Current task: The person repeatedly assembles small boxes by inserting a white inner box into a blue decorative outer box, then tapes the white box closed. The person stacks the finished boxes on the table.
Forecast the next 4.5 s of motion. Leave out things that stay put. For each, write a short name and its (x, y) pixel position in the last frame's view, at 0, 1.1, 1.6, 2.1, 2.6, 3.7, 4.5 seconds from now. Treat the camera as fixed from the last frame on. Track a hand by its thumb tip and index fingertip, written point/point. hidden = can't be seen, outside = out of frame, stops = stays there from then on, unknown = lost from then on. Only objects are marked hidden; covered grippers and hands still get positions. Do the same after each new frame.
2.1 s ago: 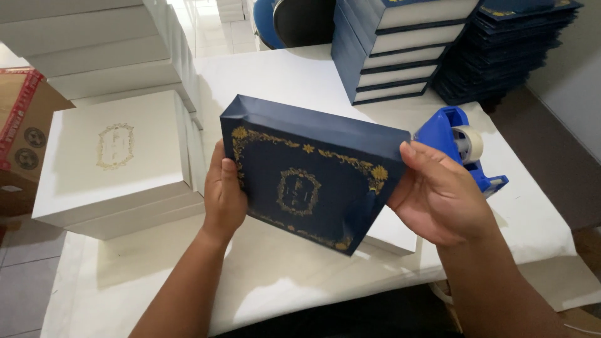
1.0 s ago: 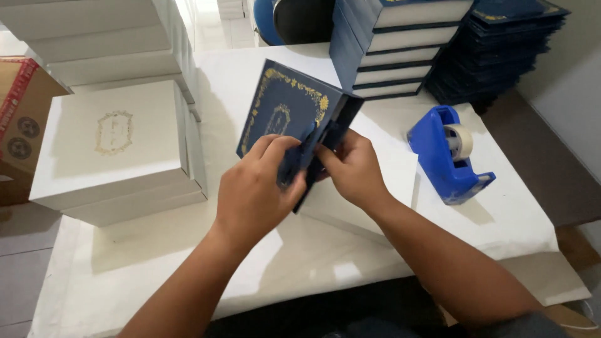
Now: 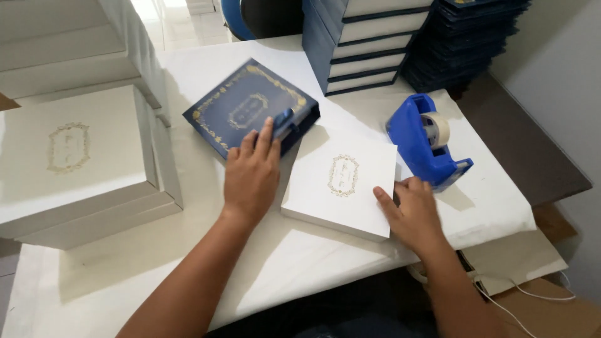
navy gold-patterned box sleeve: (252, 111) (235, 97) (250, 108) (255, 114) (256, 111) (243, 121) (247, 135)
white box with gold emblem: (342, 180) (365, 182) (354, 165) (351, 158) (350, 150) (346, 148) (339, 156)
left hand: (271, 156)/(277, 136) (247, 150)/(256, 116) (266, 161)/(280, 131) (271, 165)/(297, 137) (268, 172)/(277, 167) (254, 182)/(261, 188) (252, 129)/(236, 105)
right hand: (373, 188)/(391, 201) (407, 201)/(404, 178) (392, 187)/(396, 168) (386, 174)/(392, 156) (382, 159)/(383, 151) (369, 156)/(368, 154) (360, 160)/(361, 148)

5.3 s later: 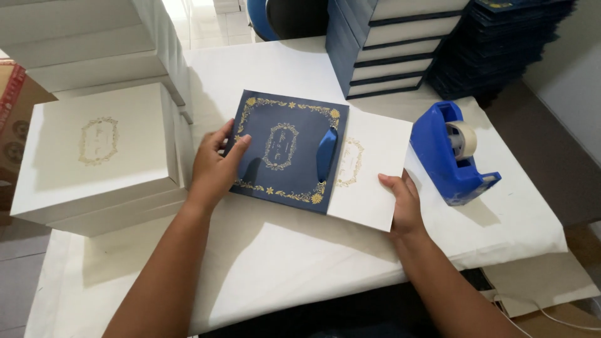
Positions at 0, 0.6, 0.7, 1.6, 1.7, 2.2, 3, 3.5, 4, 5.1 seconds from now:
navy gold-patterned box sleeve: (284, 148) (296, 162) (300, 164) (312, 170) (312, 171) (310, 168) (286, 169) (293, 148) (296, 154) (308, 20)
white box with gold emblem: (355, 166) (369, 175) (373, 177) (382, 185) (380, 183) (345, 172) (285, 153) (290, 118) (331, 181) hidden
left hand: (253, 138)/(231, 120) (267, 145)/(254, 131) (271, 147)/(256, 128) (269, 145)/(266, 133) (271, 147)/(271, 135) (265, 155)/(275, 152) (170, 154)/(250, 131) (270, 168)/(242, 132) (278, 184)/(272, 173) (273, 33)/(271, 29)
right hand: (381, 175)/(383, 159) (375, 178)/(368, 161) (374, 179)/(366, 163) (391, 173)/(369, 159) (401, 168)/(372, 144) (389, 162)/(379, 136) (318, 166)/(334, 134) (318, 152)/(323, 116) (379, 90)/(331, 109) (339, 111)/(322, 120)

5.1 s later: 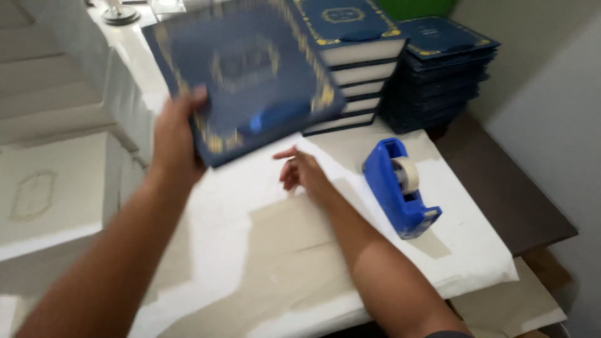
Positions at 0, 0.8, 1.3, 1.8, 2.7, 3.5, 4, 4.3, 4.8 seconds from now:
navy gold-patterned box sleeve: (244, 75) (359, 7) (356, 8) (364, 8) (365, 12) (310, 29) stops
white box with gold emblem: hidden (383, 11) (376, 20) (391, 14) (397, 20) (294, 62) stops
white box with gold emblem: (38, 199) (38, 199) (38, 199) (38, 199) (38, 199) (38, 199) (38, 199) (76, 186) (139, 213)
left hand: (204, 91)/(204, 87) outside/(318, 6) outside/(310, 13) (339, 48)/outside (354, 49)/(358, 15) (247, 236)/(246, 208) outside (32, 275)/outside outside
right hand: (292, 150)/(277, 159) (270, 172)/(273, 186) (268, 176)/(274, 184) (268, 178)/(273, 185) (267, 181)/(272, 186) (265, 185)/(264, 182) (92, 268)/(107, 213) (45, 289)/(93, 207) outside/(130, 269)

